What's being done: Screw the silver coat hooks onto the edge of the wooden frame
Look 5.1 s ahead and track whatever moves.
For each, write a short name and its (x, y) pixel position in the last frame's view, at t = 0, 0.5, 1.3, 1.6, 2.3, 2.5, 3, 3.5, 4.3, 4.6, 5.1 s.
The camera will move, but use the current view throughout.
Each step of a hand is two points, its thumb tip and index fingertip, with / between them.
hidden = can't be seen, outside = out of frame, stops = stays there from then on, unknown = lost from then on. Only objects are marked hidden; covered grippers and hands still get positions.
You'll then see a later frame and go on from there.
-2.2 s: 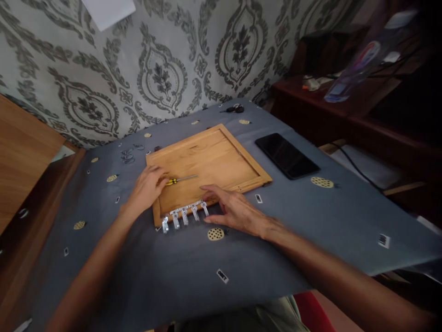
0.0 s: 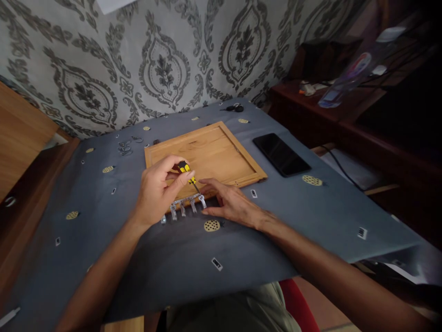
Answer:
left hand: (192, 172)/(189, 170) (189, 172)/(189, 160) (189, 170)/(192, 162) (191, 169)/(192, 165) (193, 167)/(198, 163) (194, 167)/(197, 163) (192, 168)/(194, 162) (191, 169)/(196, 163) (191, 169)/(196, 160) (194, 169)/(195, 165) (191, 169)/(196, 166)

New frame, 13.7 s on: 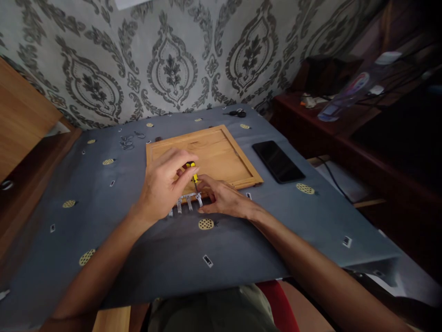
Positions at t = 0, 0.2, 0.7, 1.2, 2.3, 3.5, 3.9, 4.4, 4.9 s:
right hand: (199, 211)/(191, 182) (199, 211)/(192, 184) (200, 211)/(191, 182) (200, 211)/(191, 182) (199, 211)/(191, 183) (199, 209)/(195, 191) stops

